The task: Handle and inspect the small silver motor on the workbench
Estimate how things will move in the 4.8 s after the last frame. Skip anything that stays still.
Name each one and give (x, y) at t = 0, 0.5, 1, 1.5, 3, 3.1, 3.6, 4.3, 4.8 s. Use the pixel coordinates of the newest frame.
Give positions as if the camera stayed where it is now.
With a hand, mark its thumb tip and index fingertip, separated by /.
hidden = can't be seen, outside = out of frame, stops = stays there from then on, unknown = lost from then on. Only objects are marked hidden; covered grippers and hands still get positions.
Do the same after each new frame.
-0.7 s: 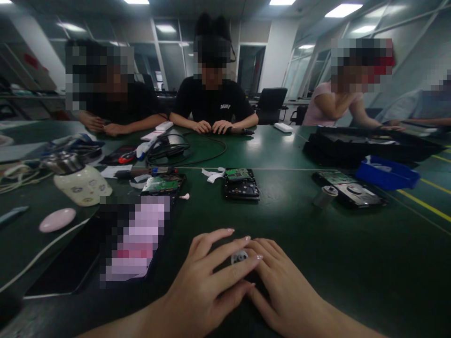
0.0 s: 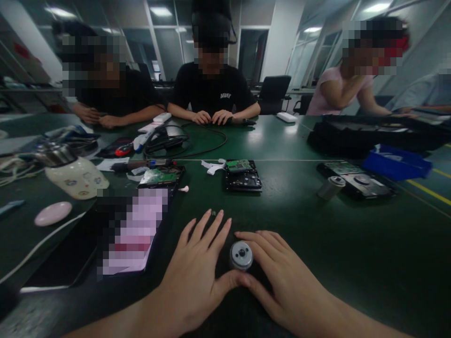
left hand: (242, 271)/(231, 221) (241, 270)/(226, 210) (224, 229)/(208, 203) (224, 238)/(237, 237) (235, 263)/(253, 258) (235, 263)/(253, 258) (234, 261)/(254, 253) (213, 226)/(221, 218) (229, 232)/(233, 224)

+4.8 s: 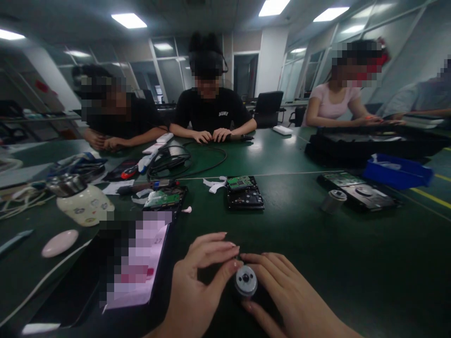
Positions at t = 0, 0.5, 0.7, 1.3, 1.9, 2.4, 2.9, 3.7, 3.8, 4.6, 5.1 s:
small silver cylindrical motor: (245, 282) (247, 278) (248, 278) (256, 281) (251, 280) (249, 276) (249, 279) stops
left hand: (232, 253)/(235, 245) (245, 270)/(248, 263) (245, 273)/(254, 267) (244, 281)/(253, 274) (244, 271)/(245, 268) (243, 277)/(247, 252) (240, 276)/(247, 248) (242, 268)/(241, 280) (233, 250)/(232, 261) (236, 259)/(238, 252) (240, 280)/(252, 272)

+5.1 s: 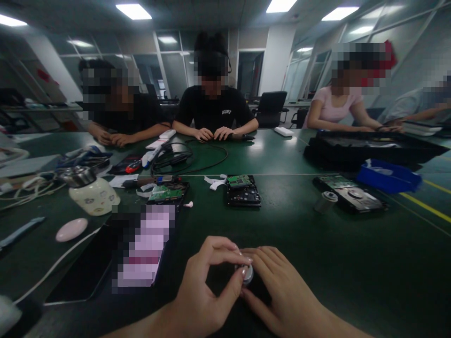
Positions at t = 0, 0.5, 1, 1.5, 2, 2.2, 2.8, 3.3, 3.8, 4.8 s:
left hand: (236, 271)/(247, 263) (238, 269)/(249, 262) (237, 255)/(225, 257) (225, 236)/(224, 235) (242, 259)/(227, 269) (240, 267)/(229, 283) (239, 269)/(239, 266) (237, 265)/(242, 268) (240, 268)/(255, 236) (222, 230)/(224, 223)

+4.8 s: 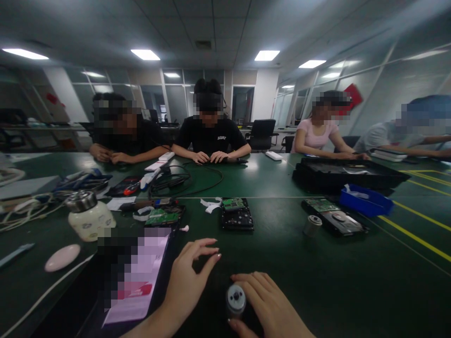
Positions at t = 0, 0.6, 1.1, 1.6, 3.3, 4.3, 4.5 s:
left hand: (215, 255)/(217, 247) (232, 292)/(235, 287) (231, 303)/(238, 286) (230, 301)/(240, 285) unknown
right hand: (234, 326)/(229, 290) (234, 325)/(227, 293) (235, 324)/(228, 294) (235, 324)/(228, 293) (231, 311)/(230, 291) (231, 325)/(229, 293) (231, 326)/(228, 293)

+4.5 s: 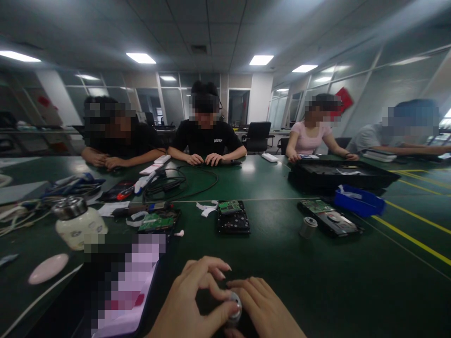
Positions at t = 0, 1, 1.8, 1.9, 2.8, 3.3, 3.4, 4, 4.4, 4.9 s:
small silver cylindrical motor: (233, 308) (233, 307) (224, 301) (218, 303) (232, 297) (232, 301) (232, 300) (235, 301) (233, 297) (233, 297)
left hand: (226, 302)/(228, 293) (228, 301)/(233, 262) (220, 274)/(221, 276) (218, 270)/(219, 270) (206, 257)/(204, 251) (208, 264)/(212, 259) (216, 278)/(221, 272) (230, 293)/(237, 288) (228, 301)/(230, 281) (230, 305)/(228, 296)
right hand: (227, 335)/(224, 299) (230, 330)/(222, 304) (231, 326)/(222, 299) (232, 324)/(224, 308) (230, 317)/(228, 296) (230, 322)/(228, 288) (229, 321)/(227, 289) (229, 320)/(227, 290) (232, 321)/(225, 289) (232, 323)/(226, 291)

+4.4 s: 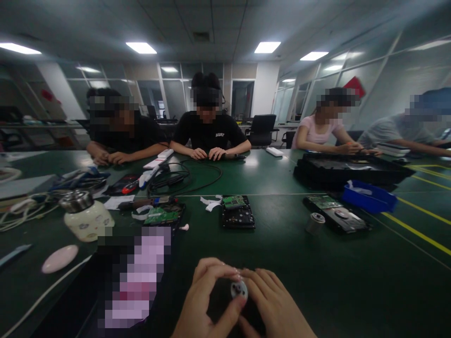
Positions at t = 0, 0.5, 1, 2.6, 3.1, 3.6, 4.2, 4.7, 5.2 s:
left hand: (235, 296)/(237, 277) (236, 300)/(235, 291) (234, 296)/(239, 283) (213, 260)/(220, 254) (234, 293)/(239, 289) (233, 291)/(243, 286) (218, 264)/(218, 266) (217, 260)/(217, 261) (230, 287)/(237, 281)

